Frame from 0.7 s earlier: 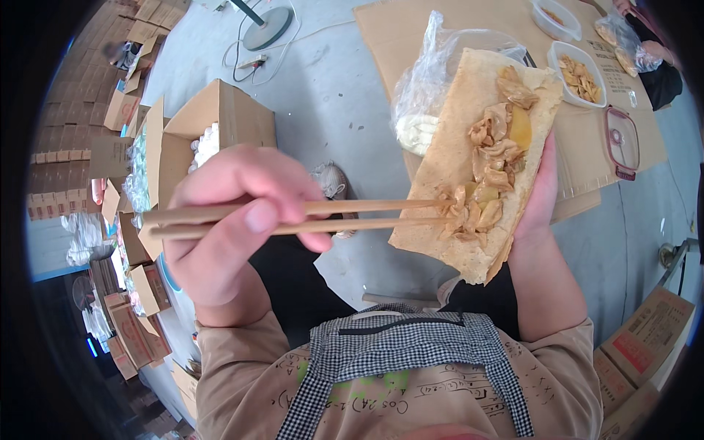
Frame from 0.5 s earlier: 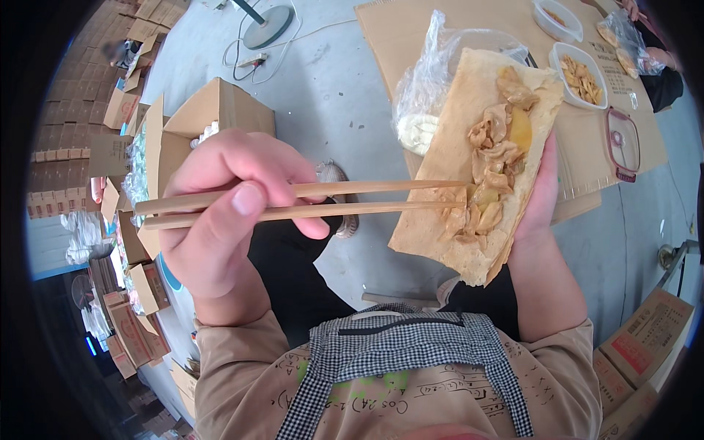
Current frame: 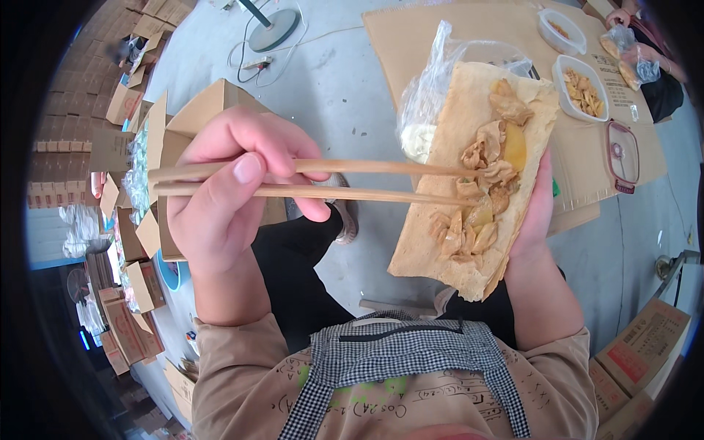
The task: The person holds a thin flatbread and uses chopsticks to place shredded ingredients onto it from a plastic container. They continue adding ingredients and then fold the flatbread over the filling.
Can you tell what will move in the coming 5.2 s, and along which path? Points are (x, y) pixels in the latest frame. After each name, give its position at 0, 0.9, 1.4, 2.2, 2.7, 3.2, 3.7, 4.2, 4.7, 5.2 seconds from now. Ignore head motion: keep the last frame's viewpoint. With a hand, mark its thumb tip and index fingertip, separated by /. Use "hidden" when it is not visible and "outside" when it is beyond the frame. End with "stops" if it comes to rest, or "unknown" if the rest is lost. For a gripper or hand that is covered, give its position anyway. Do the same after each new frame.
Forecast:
thin flatbread with filling: (476, 180) (471, 183) (471, 183) (471, 183) (476, 181) (476, 182) (549, 167) (594, 194) stops
pair of wooden chopsticks: (313, 179) (339, 138) (295, 155) (338, 136) (298, 179) (325, 191) (312, 315) (456, 189) (477, 159) (484, 151)
clear plastic bag of flatbreads: (424, 107) (424, 107) (424, 107) (424, 107) (424, 107) (424, 107) (424, 107) (424, 107) (484, 117) (495, 84)
left hand: (247, 148)/(279, 170) (287, 120)/(319, 130) (227, 135)/(266, 149) (267, 119)/(301, 130) (246, 155)/(280, 174) (274, 158)/(303, 181) (232, 167)/(237, 227) (441, 223)/(455, 209) (465, 191)/(472, 182) (469, 180)/(479, 168)
right hand: (542, 145)/(491, 116) (533, 149)/(475, 125) (535, 148)/(474, 124) (533, 148)/(474, 122) (541, 145)/(489, 115) (540, 145)/(490, 115) (606, 158)/(575, 117) (636, 190)/(617, 155) (634, 181)/(611, 146) (634, 184)/(612, 148)

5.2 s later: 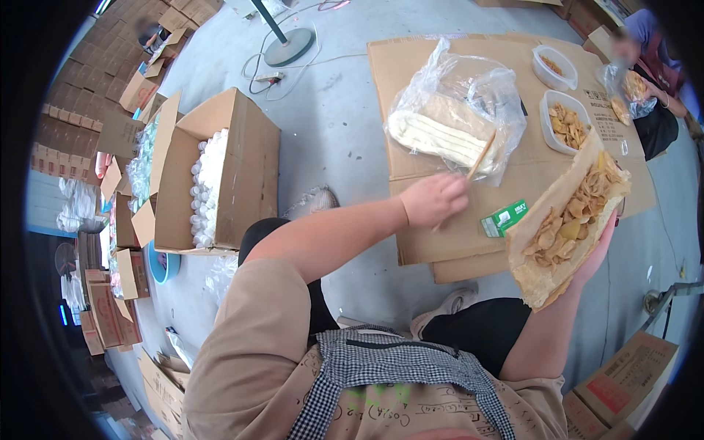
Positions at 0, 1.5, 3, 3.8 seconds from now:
thin flatbread with filling: (570, 217) (485, 166) (499, 157) (502, 170)
pair of wooden chopsticks: (468, 180) hidden hidden (475, 159)
left hand: (449, 206)/(459, 196) (443, 221)/(467, 202) (439, 218)/(457, 209) (437, 217)/(442, 191)
right hand: (610, 209)/(588, 175) (500, 170)/(471, 136) (467, 187)/(460, 156) (504, 173)/(504, 147)

